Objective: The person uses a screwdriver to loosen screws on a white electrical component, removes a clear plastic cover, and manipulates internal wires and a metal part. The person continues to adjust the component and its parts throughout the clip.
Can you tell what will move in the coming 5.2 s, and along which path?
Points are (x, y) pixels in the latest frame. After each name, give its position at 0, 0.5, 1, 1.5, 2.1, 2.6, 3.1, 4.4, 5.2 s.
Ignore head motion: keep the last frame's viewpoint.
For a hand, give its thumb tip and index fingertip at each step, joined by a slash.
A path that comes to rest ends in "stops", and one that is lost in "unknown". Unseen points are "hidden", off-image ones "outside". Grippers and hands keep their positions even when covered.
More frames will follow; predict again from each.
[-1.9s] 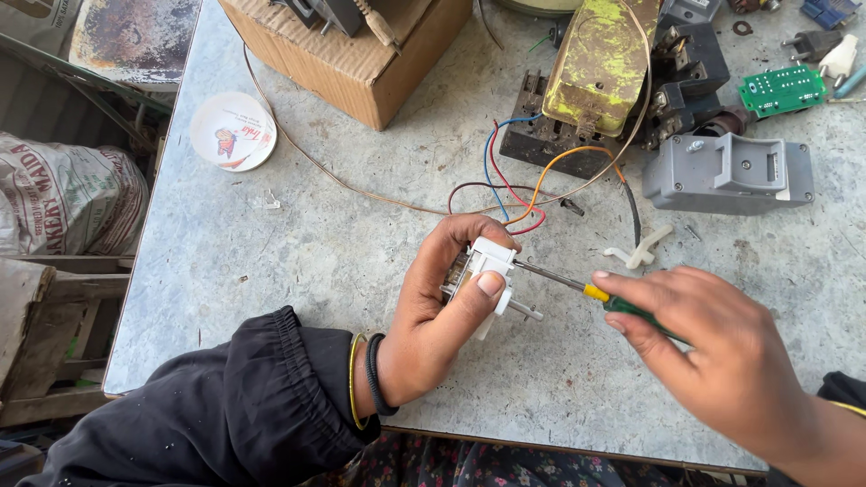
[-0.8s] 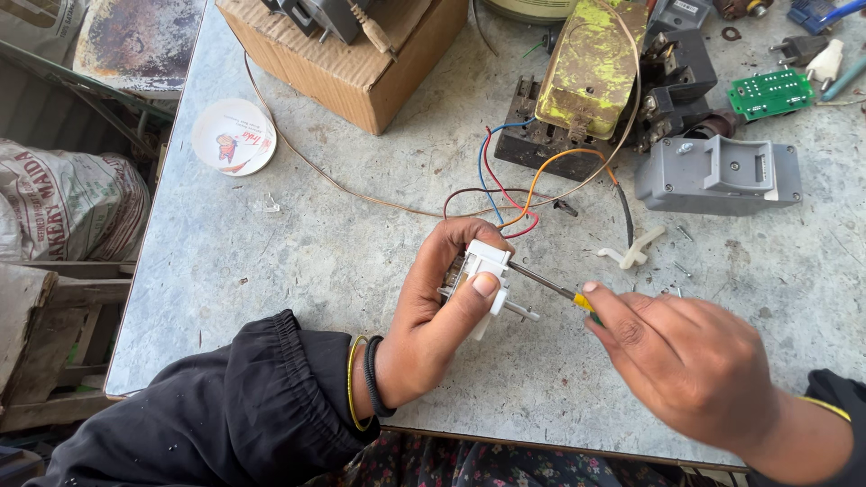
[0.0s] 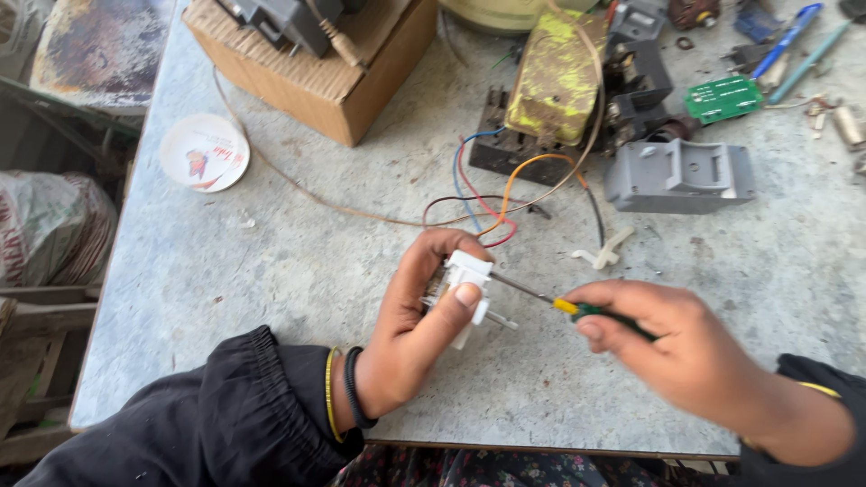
white timer switch with coloured wires: (460, 291) (459, 312) (457, 292) (468, 299) (464, 296) (463, 290) (460, 281) (468, 282) (469, 294)
green and yellow screwdriver: (572, 308) (580, 300) (570, 297) (580, 295) (574, 296) (577, 292) (573, 288) (572, 283) (583, 278)
narrow white plastic cover: (471, 264) (467, 285) (466, 263) (477, 270) (473, 267) (472, 265) (466, 255) (473, 254) (475, 265)
clear plastic cover: (436, 287) (433, 306) (432, 287) (443, 293) (440, 292) (438, 292) (435, 285) (441, 283) (442, 297)
left hand: (469, 294)/(477, 258) (467, 313)/(477, 272) (469, 296)/(473, 258) (476, 300)/(480, 263) (476, 298)/(479, 263) (488, 313)/(479, 258) (484, 299)/(472, 247) (499, 320)/(477, 243) (494, 328)/(481, 252)
right hand: (587, 332)/(575, 302) (581, 320)/(594, 274) (579, 322)/(593, 289) (576, 320)/(599, 279) (590, 324)/(593, 287) (588, 314)/(592, 279) (588, 311)/(584, 277) (580, 307)/(583, 267) (582, 297)/(609, 261)

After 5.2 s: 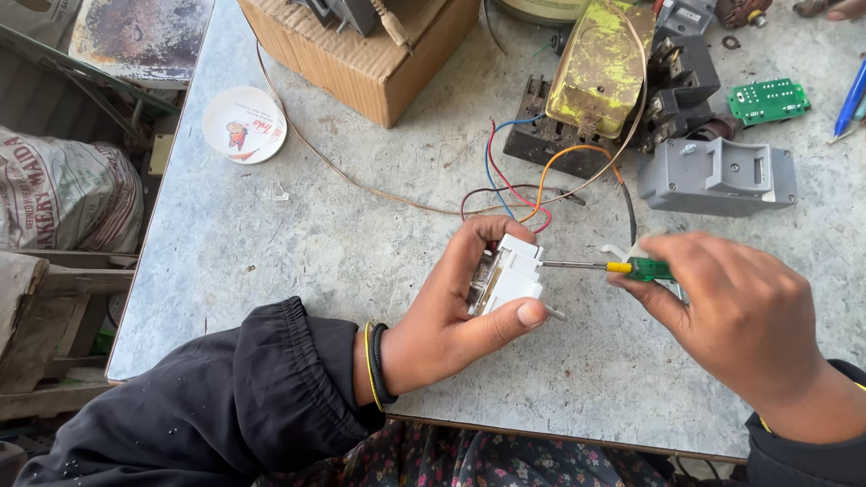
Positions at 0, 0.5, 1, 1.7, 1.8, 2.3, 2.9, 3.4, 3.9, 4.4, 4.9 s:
white timer switch with coloured wires: (511, 276) (502, 262) (510, 267) (512, 262) (517, 263) (508, 260) stops
green and yellow screwdriver: (624, 268) (610, 282) (613, 283) (626, 271) (629, 275) (611, 278) (613, 287) (612, 278) stops
narrow white plastic cover: (520, 246) (509, 232) (520, 236) (520, 233) (527, 235) (516, 233) stops
clear plastic cover: (483, 277) (475, 265) (482, 268) (484, 266) (488, 267) (481, 265) stops
left hand: (538, 311)/(525, 234) (534, 292)/(517, 223) (538, 299)/(523, 224) (540, 289)/(528, 226) (540, 289)/(530, 226) (532, 280)/(521, 225) (530, 285)/(522, 224) (533, 287)/(520, 226) (530, 285)/(517, 219) (526, 285)/(521, 220) (523, 289)/(520, 226)
right hand: (621, 287)/(653, 253) (620, 307)/(638, 274) (616, 310)/(626, 278) (628, 288)/(644, 251) (620, 295)/(640, 251) (619, 296)/(625, 267) (631, 308)/(611, 274) (621, 304)/(624, 267) (632, 302)/(646, 270) (618, 298)/(627, 266) (617, 302)/(636, 267)

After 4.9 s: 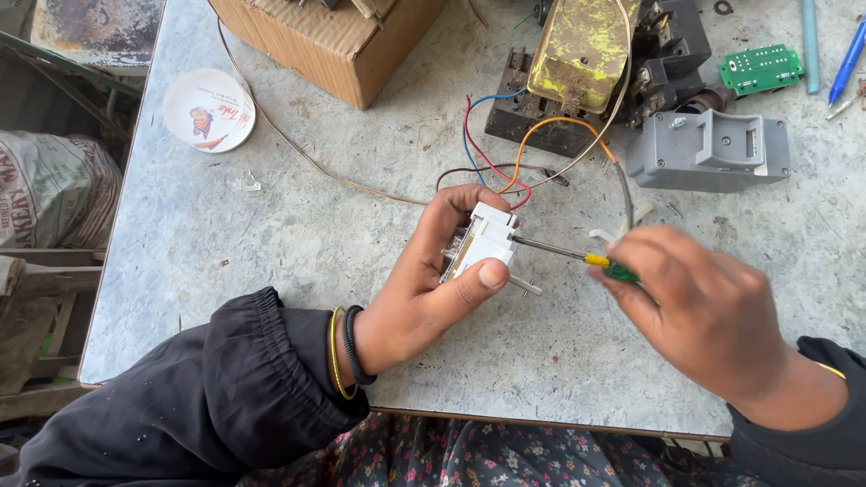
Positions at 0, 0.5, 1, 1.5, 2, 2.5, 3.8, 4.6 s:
white timer switch with coloured wires: (483, 245) (488, 245) (498, 252) (526, 281) (456, 242) (465, 241) (478, 252) (508, 274)
green and yellow screwdriver: (602, 262) (603, 266) (596, 260) (604, 299) (584, 280) (585, 280) (597, 268) (636, 288)
narrow white plastic cover: (494, 215) (497, 217) (510, 223) (537, 243) (464, 199) (478, 212) (488, 222) (522, 241)
clear plastic cover: (456, 249) (460, 251) (470, 255) (460, 250) (448, 246) (436, 241) (450, 253) (479, 270)
left hand: (504, 274)/(501, 210) (504, 267)/(504, 210) (510, 273)/(509, 212) (501, 259)/(537, 230) (430, 207)/(474, 189) (479, 261)/(480, 204) (502, 288)/(492, 211) (506, 303)/(522, 234)
right hand: (604, 286)/(622, 249) (611, 290)/(622, 257) (610, 285)/(618, 251) (581, 301)/(594, 269) (596, 309)/(580, 273) (604, 294)/(574, 283) (602, 291)/(608, 255) (596, 286)/(608, 262)

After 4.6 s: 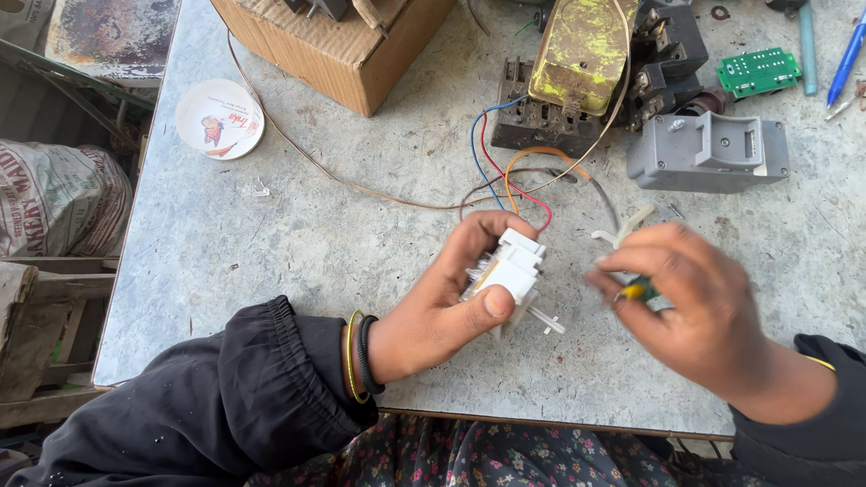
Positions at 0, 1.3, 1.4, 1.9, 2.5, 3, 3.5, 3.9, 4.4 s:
white timer switch with coloured wires: (509, 276) (488, 258) (478, 248) (520, 279) (519, 292) (511, 302) (507, 279) (514, 292) (503, 272)
green and yellow screwdriver: (635, 289) (702, 243) (717, 224) (617, 300) (592, 308) (596, 317) (661, 275) (591, 319) (607, 305)
narrow white plastic cover: (522, 243) (494, 215) (484, 202) (534, 248) (547, 273) (549, 296) (590, 247) (585, 265) (578, 286)
clear plastic cover: (480, 272) hidden hidden hidden (500, 278) (505, 288) (493, 278) (503, 289) (494, 268)
left hand: (507, 303)/(522, 236) (462, 219)/(496, 202) (447, 203)/(487, 191) (514, 266)/(535, 231) (533, 310)/(543, 227) (535, 320)/(544, 208) (524, 340)/(544, 218) (529, 352)/(543, 233) (514, 334)/(529, 222)
right hand: (595, 288)/(607, 264) (659, 239)/(666, 227) (682, 230)/(685, 213) (586, 304)/(586, 255) (561, 321)/(572, 280) (567, 322)/(545, 267) (605, 282)/(611, 245) (567, 323)/(553, 289) (569, 323)/(580, 281)

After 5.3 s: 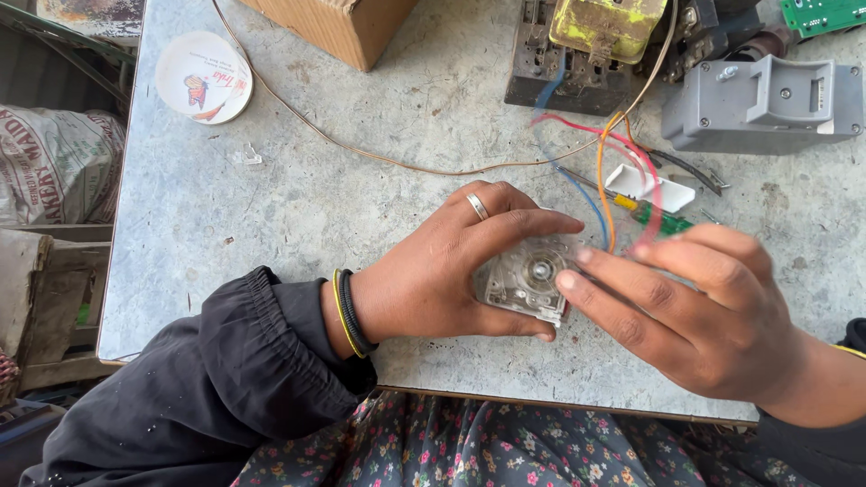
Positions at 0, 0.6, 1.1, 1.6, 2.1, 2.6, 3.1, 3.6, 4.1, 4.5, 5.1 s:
white timer switch with coloured wires: (525, 277) (524, 258) (534, 285) (544, 285) (527, 246) (545, 290) (534, 277) (532, 258) (522, 260) (505, 260) (539, 310)
clear plastic cover: (525, 277) (522, 256) (534, 284) (544, 284) (544, 249) (548, 291) (533, 287) (534, 267) (528, 269) (512, 274) (551, 328)
left hand: (539, 349)/(574, 223) (542, 335)/(548, 207) (544, 349)/(575, 235) (550, 353)/(570, 225) (541, 312)/(556, 191) (551, 330)/(576, 213) (548, 343)/(578, 202) (533, 268)/(555, 179) (532, 300)/(555, 178) (546, 296)/(569, 232) (558, 404)/(583, 273)
right hand: (600, 306)/(566, 277) (629, 329)/(657, 321) (688, 293)/(689, 333) (733, 316)/(723, 349) (620, 307)/(633, 270) (623, 307)/(626, 269) (652, 283)/(644, 251) (643, 277)/(634, 253) (598, 314)/(600, 275) (605, 352)/(617, 330) (711, 279)/(675, 317)

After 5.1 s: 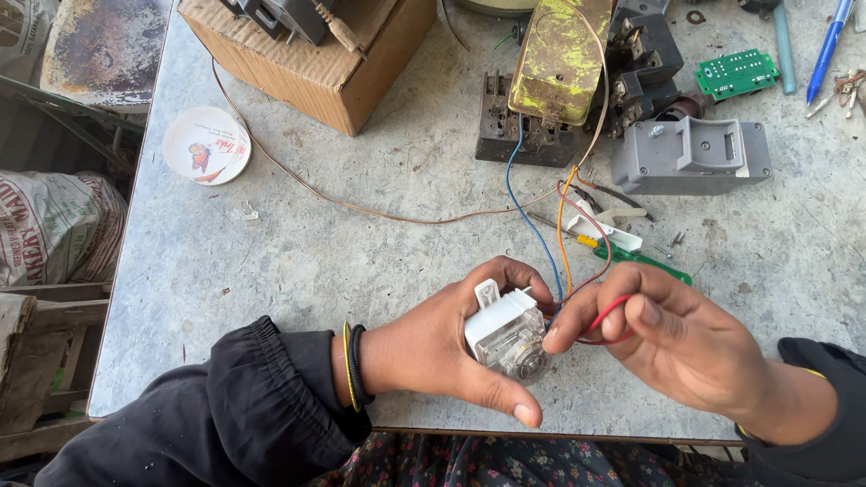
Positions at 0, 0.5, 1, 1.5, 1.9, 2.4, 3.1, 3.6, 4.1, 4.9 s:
white timer switch with coloured wires: (506, 334) (499, 346) (499, 354) (505, 290) (525, 325) (524, 340) (528, 328) (526, 314) (512, 296) (499, 275)
clear plastic cover: (517, 349) (506, 361) (507, 371) (523, 285) (552, 330) (552, 346) (559, 337) (556, 322) (566, 317) (575, 272)
left hand: (525, 418)/(543, 299) (516, 413)/(538, 327) (506, 399)/(534, 322) (486, 287)/(527, 240) (522, 355)/(542, 269) (519, 369)/(550, 294) (522, 355)/(549, 281) (529, 369)/(546, 267) (514, 343)/(539, 248) (523, 334)/(503, 234)
right hand: (646, 298)/(622, 333) (621, 343)/(638, 375) (628, 362)/(655, 385) (641, 286)/(659, 228) (544, 395)/(536, 278) (556, 399)/(535, 297) (565, 392)/(542, 291) (556, 374)/(546, 289) (597, 307)/(581, 238) (552, 340)/(574, 206)

